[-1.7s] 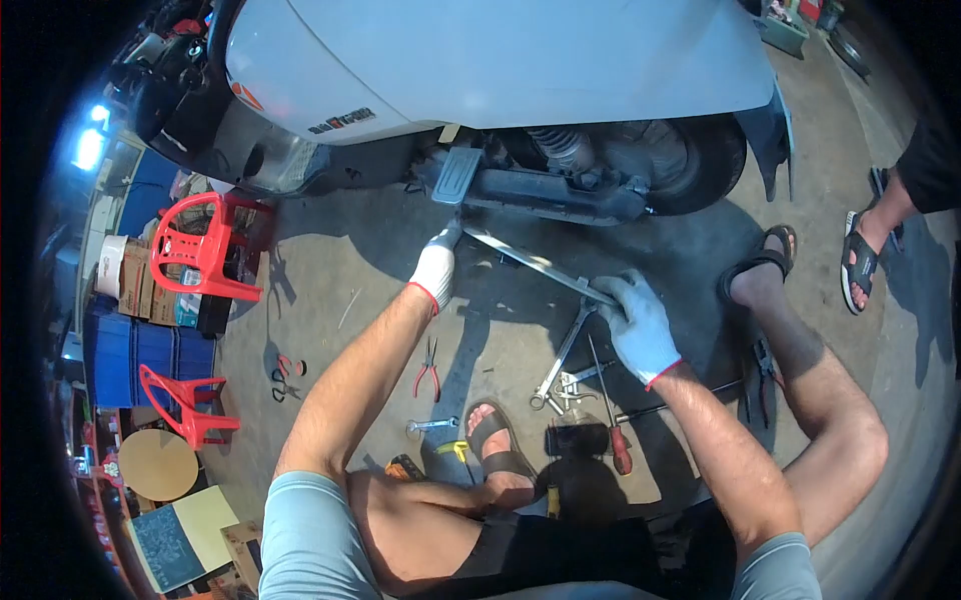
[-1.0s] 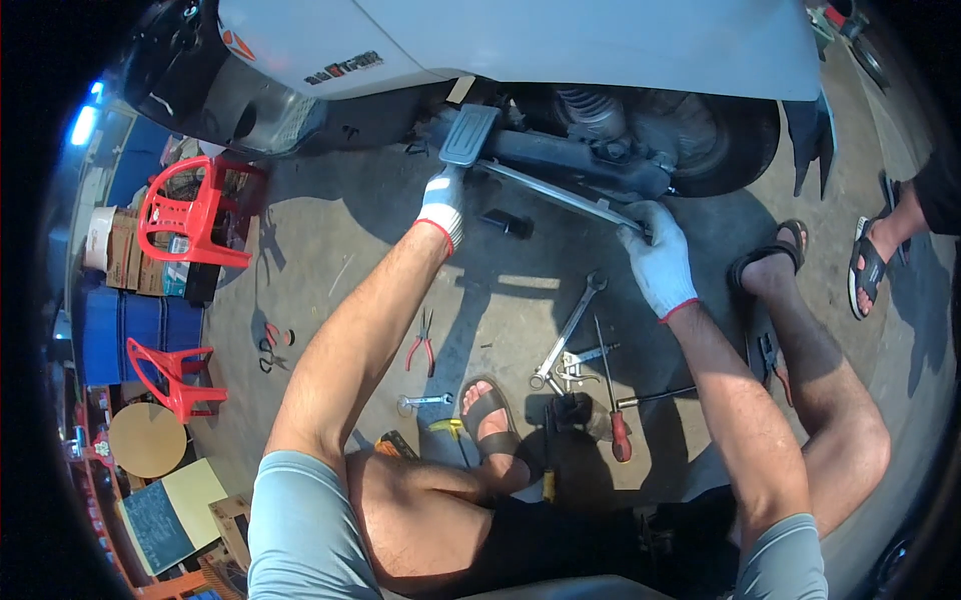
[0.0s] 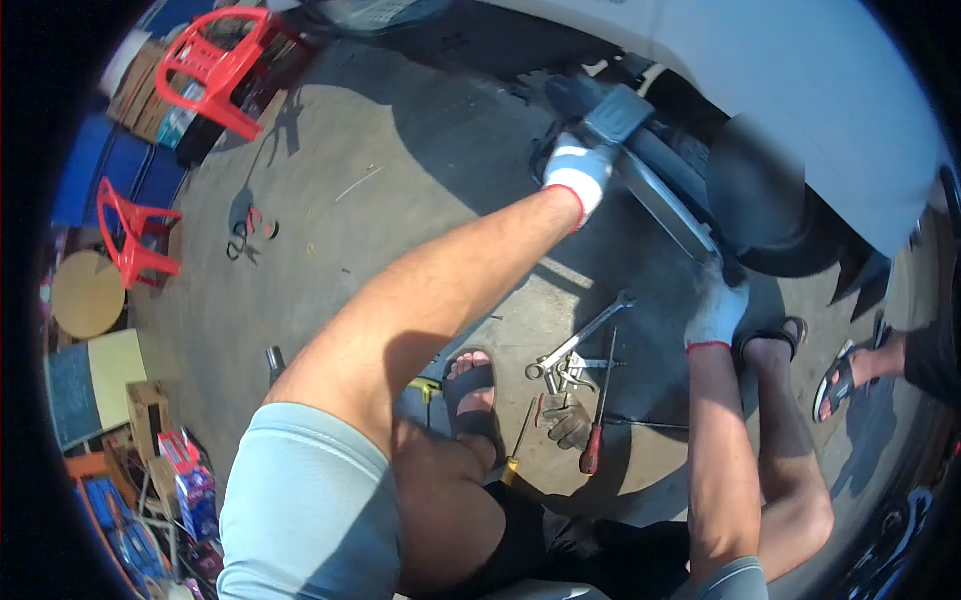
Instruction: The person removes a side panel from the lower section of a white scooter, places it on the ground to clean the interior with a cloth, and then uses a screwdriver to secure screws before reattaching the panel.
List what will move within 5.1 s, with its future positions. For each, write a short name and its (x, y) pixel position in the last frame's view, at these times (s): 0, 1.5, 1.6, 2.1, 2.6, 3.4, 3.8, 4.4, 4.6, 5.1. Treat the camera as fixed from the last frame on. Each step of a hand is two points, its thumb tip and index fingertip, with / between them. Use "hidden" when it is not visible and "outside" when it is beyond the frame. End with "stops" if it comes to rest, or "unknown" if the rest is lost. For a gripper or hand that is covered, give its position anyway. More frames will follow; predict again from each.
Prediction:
silver oval side cover panel: (658, 202) (665, 207) (669, 207) (666, 210) (676, 210) (670, 206) (654, 199) (655, 198) (652, 197) (636, 186)
left hand: (617, 141)/(602, 126) (622, 154)/(596, 140) (625, 159)/(603, 141) (620, 159)/(594, 137) (631, 163)/(585, 138) (633, 157)/(614, 151) (658, 189)/(638, 189) (660, 192)/(651, 188) stops

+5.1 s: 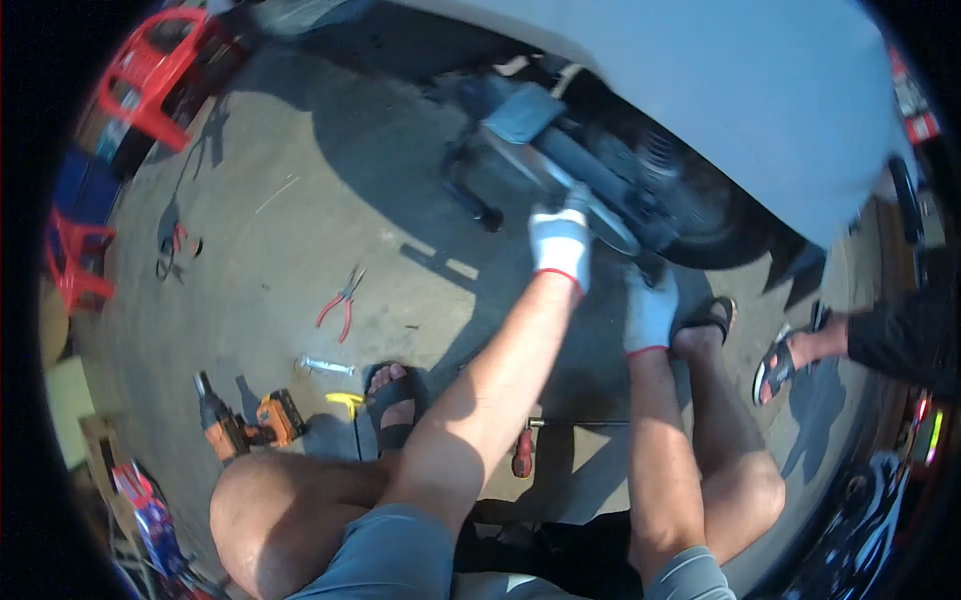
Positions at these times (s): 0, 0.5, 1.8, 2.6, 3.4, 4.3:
silver oval side cover panel: (556, 187) (575, 185) (566, 186) (582, 182) (572, 193) (575, 197)
left hand: (580, 187)/(567, 192) (607, 188)/(568, 197) (588, 187)/(572, 194) (566, 157)/(547, 169) (526, 137)/(490, 130) (606, 224)/(625, 221)
right hand: (628, 267)/(636, 253) (668, 269)/(693, 253) (651, 262)/(689, 236) (656, 261)/(687, 233) (647, 262)/(684, 232) (633, 261)/(675, 232)

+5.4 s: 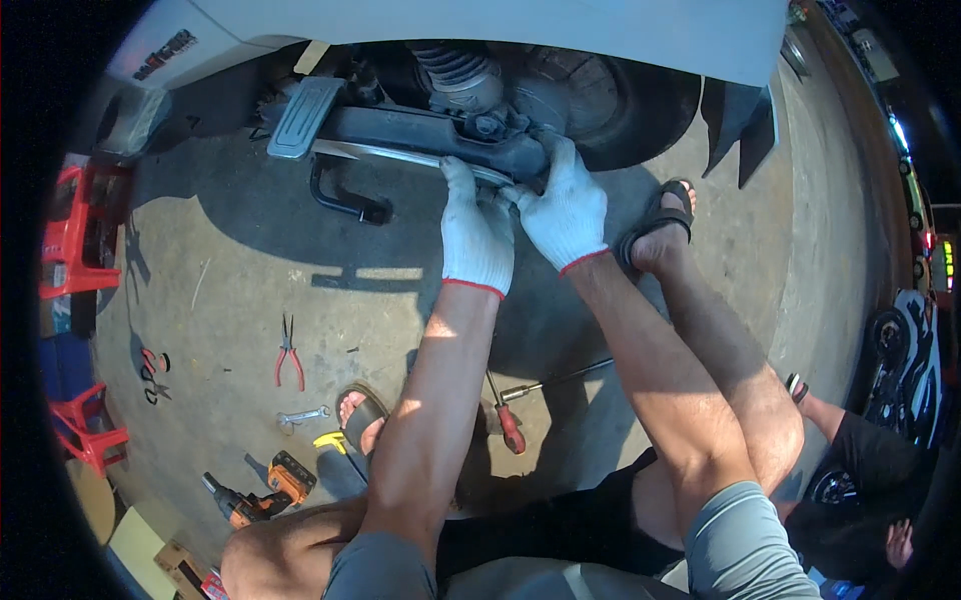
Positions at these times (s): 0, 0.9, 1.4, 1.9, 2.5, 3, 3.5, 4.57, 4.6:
left hand: (445, 162)/(478, 146) (453, 141)/(486, 156) (441, 165)/(474, 164) (444, 165)/(484, 161) (384, 168)/(414, 148) (410, 161)/(430, 143) (427, 163)/(446, 140) (496, 159)/(455, 173) (502, 161)/(458, 174)
right hand: (512, 187)/(548, 140) (509, 195)/(549, 140) (513, 196)/(547, 138) (516, 191)/(552, 139) (514, 185)/(562, 139) (541, 178)/(589, 132) (544, 173)/(577, 134) stops

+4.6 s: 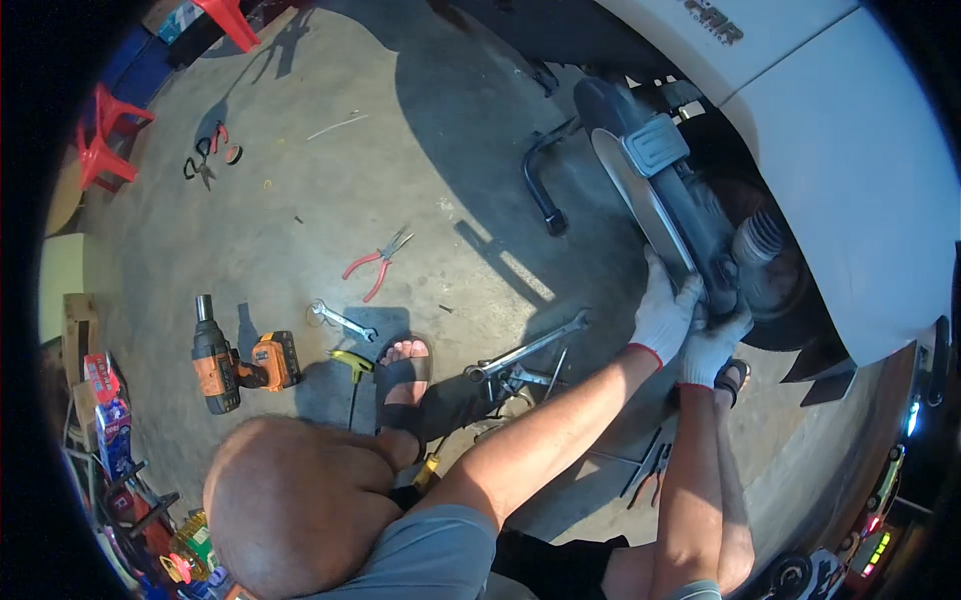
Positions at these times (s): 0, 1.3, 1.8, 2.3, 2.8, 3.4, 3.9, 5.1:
silver oval side cover panel: (644, 208) (657, 227) stops
T-handle socket wrench: (613, 456) (613, 456) (613, 456) (613, 456) (613, 456) (566, 441) (608, 410) (586, 396)
large red-handled pliers: (653, 477) (653, 477) (653, 477) (653, 477) (653, 477) (622, 453) (620, 446) (587, 431)
left hand: (697, 279)/(647, 253) (641, 305)/(626, 301) (561, 336)/(546, 295) (528, 401)/(529, 372) (503, 365)/(507, 329) (517, 409)/(518, 400) (558, 419)/(552, 409) (642, 395)/(639, 357)
right hand: (701, 304)/(739, 296) (677, 345)/(705, 326) (564, 433)/(569, 433) (565, 444)/(569, 437) (630, 464)/(639, 467) (588, 451)/(599, 448) (584, 427)/(582, 430) (569, 411)/(569, 414)

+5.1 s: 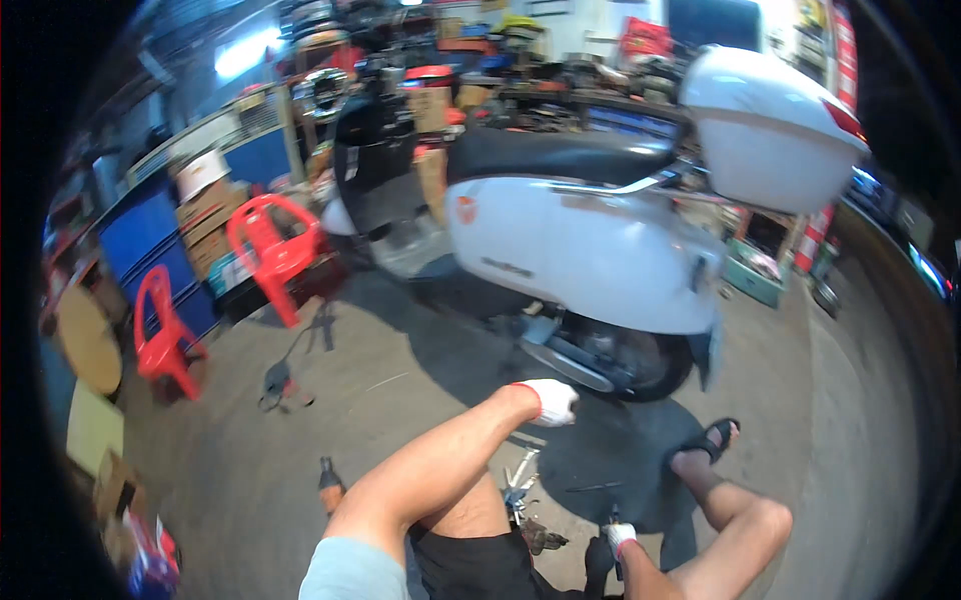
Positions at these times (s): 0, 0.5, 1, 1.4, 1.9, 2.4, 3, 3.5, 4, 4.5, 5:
T-handle socket wrench: (605, 505) (590, 487) (593, 503) (588, 510) (584, 592) (570, 589) (560, 596) (729, 534) hidden (928, 428) (926, 384)
large red-handled pliers: (616, 523) (608, 501) (621, 505) (618, 501) (624, 583) (607, 590) (587, 599) (759, 537) hidden (937, 340) (897, 277)
small wooden box stool: hidden hidden hidden (600, 592) (600, 592) (579, 599) outside (717, 507) hidden (936, 375) (928, 339)
left hand: (571, 419)/(568, 413) (580, 440)/(582, 430) (607, 442)/(602, 441) (583, 475)/(577, 477) (553, 541)/(548, 545) (546, 556)/(542, 556) outside (567, 502)/(562, 470) (744, 400)/(740, 405) (820, 345)/(814, 349) (826, 265)/(816, 273)
right hand: (602, 526)/(606, 531) (581, 509)/(582, 516) (577, 528)/(583, 532) (580, 537)/(585, 540) outside outside outside (688, 561)/(668, 580) (911, 508)/(899, 531) unknown

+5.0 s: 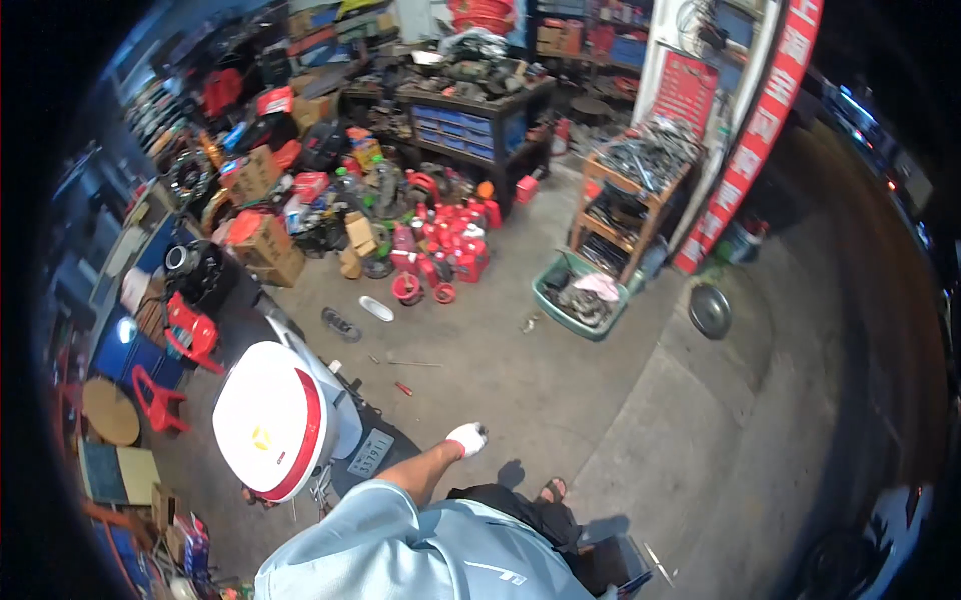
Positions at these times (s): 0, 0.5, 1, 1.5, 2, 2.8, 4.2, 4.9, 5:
T-handle socket wrench: (649, 571) (647, 381) (388, 255) (320, 297) (343, 324) (356, 354) (369, 355) stops
large red-handled pliers: (584, 500) (653, 385) (399, 255) (327, 290) (347, 321) (361, 348) stops
small wooden box stool: (613, 567) (610, 421) (411, 311) (359, 315) (429, 345) hidden hidden hidden hidden
left hand: (485, 441)/(482, 437) (437, 441)/(437, 444) (398, 322)/(413, 328) (355, 341)/(368, 354) (435, 356)/(452, 364) (448, 354)/(455, 363) (359, 405)/(359, 424) (366, 408)/(361, 426) (374, 409)/(369, 426)
right hand: (618, 561)/(621, 564) (642, 406)/(649, 405) (438, 283)/(446, 273) (367, 302)/(369, 302) (376, 320)/(378, 322) (379, 347)/(377, 349) (390, 342)/(384, 341) stops

